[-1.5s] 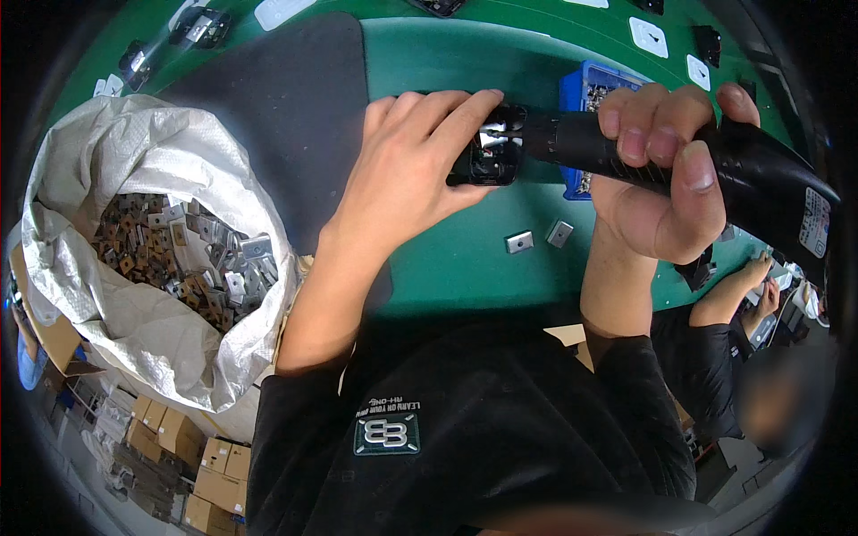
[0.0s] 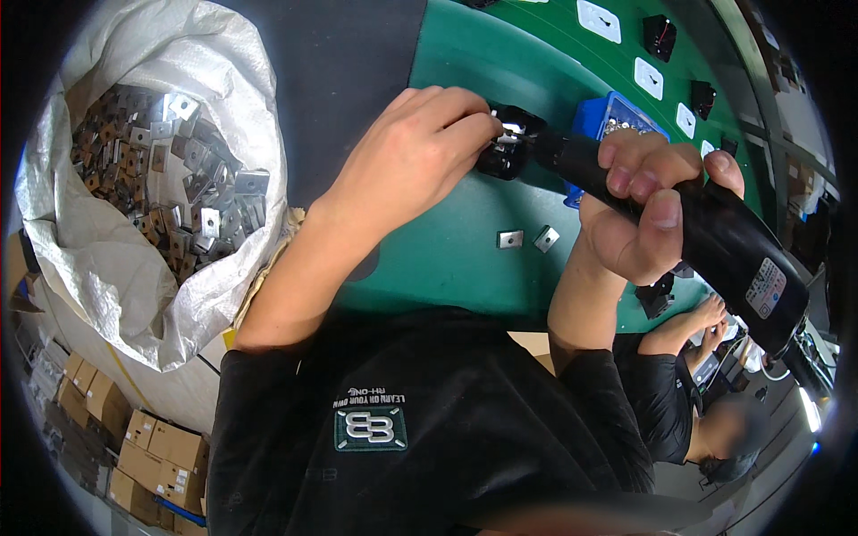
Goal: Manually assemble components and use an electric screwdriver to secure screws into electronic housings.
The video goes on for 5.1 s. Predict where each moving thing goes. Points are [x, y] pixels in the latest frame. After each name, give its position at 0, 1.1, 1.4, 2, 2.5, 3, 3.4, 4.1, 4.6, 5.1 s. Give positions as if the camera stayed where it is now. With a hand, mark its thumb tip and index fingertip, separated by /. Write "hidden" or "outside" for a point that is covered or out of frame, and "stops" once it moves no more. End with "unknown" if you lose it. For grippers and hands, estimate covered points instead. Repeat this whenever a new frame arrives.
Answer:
black electric screwdriver: [677, 214] [674, 215] [675, 210] [681, 213] [671, 215] [682, 217] [743, 381] [757, 162] [767, 191] [747, 198]
black plastic housing: [504, 142] [502, 116] [506, 125] [506, 144] [521, 148] [538, 141] [538, 113] [512, 130] [519, 53] outside
left hand: [475, 145]/[489, 131] [478, 161]/[489, 143] [478, 150]/[507, 103] [483, 185]/[522, 106] [510, 181]/[527, 110] [520, 170]/[536, 105] [522, 152]/[549, 85] [513, 159]/[541, 87] [531, 86]/[563, 15] [527, 192]/[534, 153]
right hand: [666, 201]/[729, 156] [646, 199]/[721, 166] [659, 203]/[726, 146] [659, 209]/[731, 144] [645, 208]/[708, 185] [624, 168]/[689, 151] [762, 396]/[818, 357] [738, 139]/[746, 102] [764, 184]/[765, 127] [769, 170]/[763, 122]

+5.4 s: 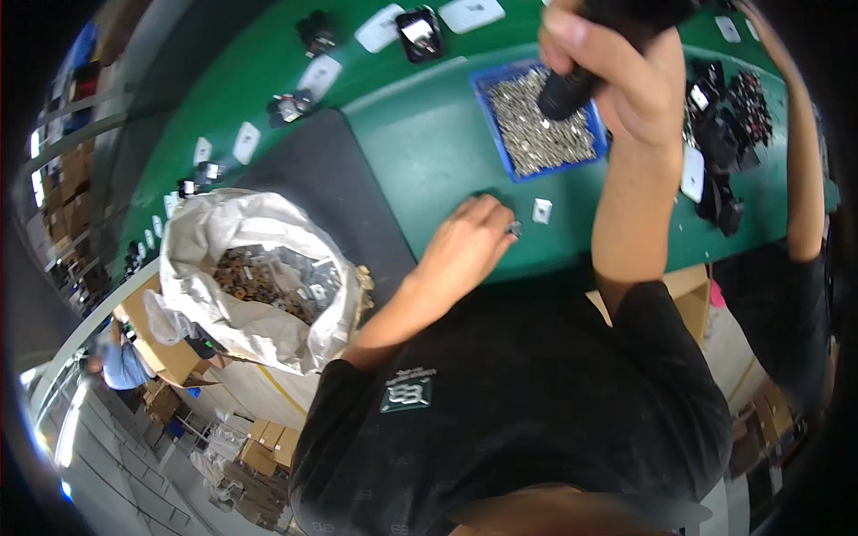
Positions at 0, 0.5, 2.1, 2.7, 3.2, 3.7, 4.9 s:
black electric screwdriver: [610, 33] [639, 11] [716, 114] [709, 217] [660, 331] [654, 253] [557, 195]
black plastic housing: [316, 32] [316, 32] [439, 182] [428, 176] [428, 176] [444, 173] [449, 197]
small metal plate with hole: [513, 229] hidden hidden hidden hidden hidden [446, 193]
small silver screw: hidden hidden hidden [523, 187] [512, 208] [468, 250] [405, 207]
left hand: [510, 234]/[507, 221] [305, 51]/[296, 46] [446, 176]/[427, 137] [518, 196]/[515, 184] [513, 215]/[517, 196] [445, 178]/[428, 137] [459, 223]/[437, 152]
right hand: [568, 22]/outside [597, 21]/outside unknown

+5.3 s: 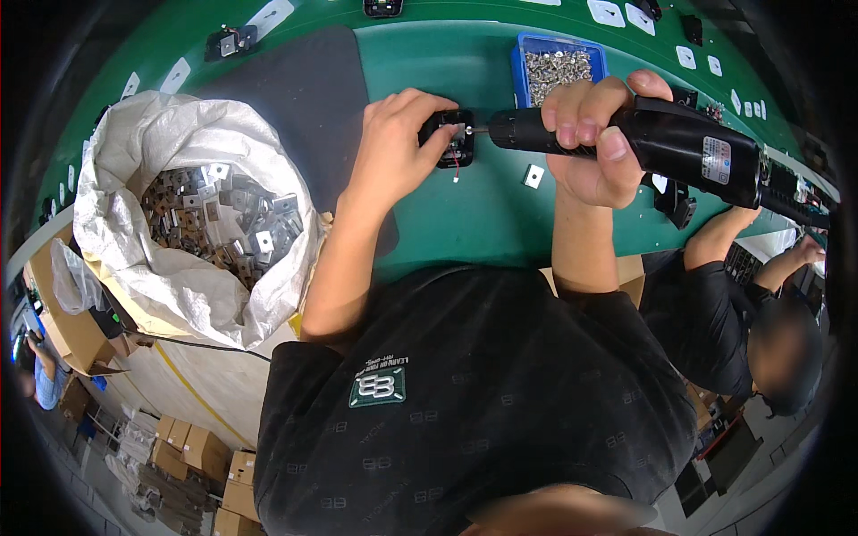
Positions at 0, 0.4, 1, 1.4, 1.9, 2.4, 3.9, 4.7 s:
black electric screwdriver: [637, 138] [629, 143] [606, 136] [595, 132] [665, 144] [658, 66] [710, 114] [695, 103]
black plastic housing: [449, 138] [454, 140] [450, 138] [455, 136] [459, 126] [442, 0] stops
small metal plate with hole: [454, 134] [454, 134] [452, 130] [454, 128] [466, 121] outside stops
small metal plate with hole: [534, 176] [534, 176] [534, 176] [534, 176] [534, 176] [534, 176] [453, 26] hidden
small silver screw: [469, 130] [468, 137] [451, 133] hidden hidden hidden hidden hidden
left hand: [451, 132]/[450, 109] [444, 153]/[440, 90] [456, 170]/[452, 105] [459, 166]/[458, 102] [457, 154]/[459, 91] [465, 35]/outside [446, 44]/[433, 38] outside
right hand: [610, 141]/[641, 70] [594, 139]/[624, 73] [555, 122]/[591, 68] [532, 126]/[568, 94] [638, 126]/[672, 72] [621, 40]/[647, 20] [691, 88]/[705, 64] [667, 81]/[683, 56]

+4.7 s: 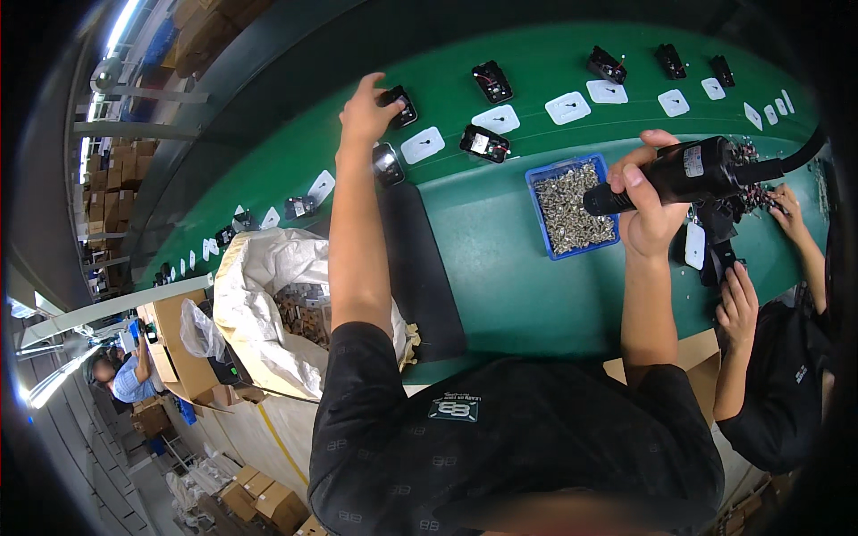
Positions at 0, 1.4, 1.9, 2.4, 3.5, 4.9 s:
black electric screwdriver: [664, 177] [669, 309] [639, 330] [615, 328] [503, 263] [587, 134]
black plastic housing: [397, 107] [492, 252] [492, 252] [492, 252] [500, 254] [389, 127]
small silver screw: hidden [542, 273] [529, 286] [504, 308] hidden hidden
left hand: [402, 102]/[393, 93] [536, 277]/[539, 264] [517, 292]/[526, 279] [529, 307]/[529, 270] [516, 272]/[494, 231] [424, 130]/[387, 91]
right hand: [628, 172]/[643, 133] [725, 330]/[743, 252] [702, 378]/[727, 301] [667, 372]/[692, 293] [500, 252]/[514, 225] [563, 142]/[577, 112]

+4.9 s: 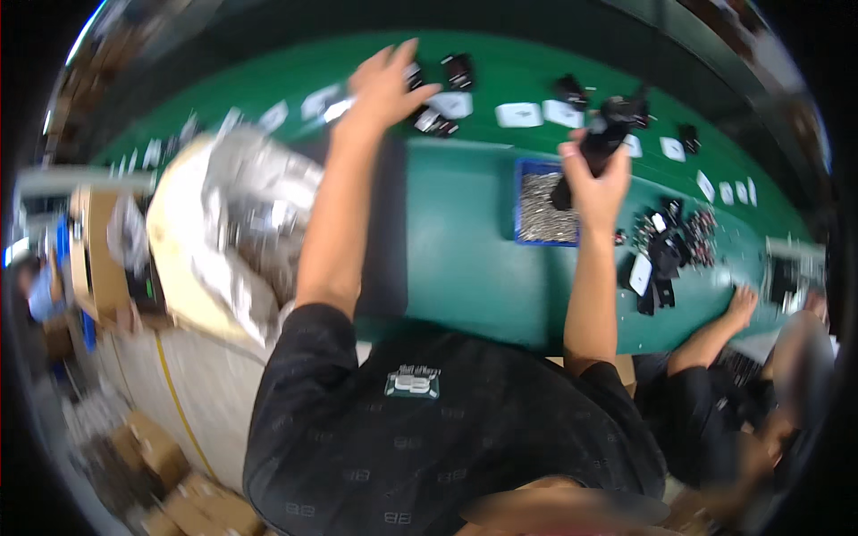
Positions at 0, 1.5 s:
black electric screwdriver: [597, 147] [505, 152]
white woven sack of metal plates: [244, 234] [214, 267]
left hand: [439, 94]/[422, 48] [147, 352]/[133, 338]
right hand: [568, 148]/[588, 131] [208, 263]/[202, 249]

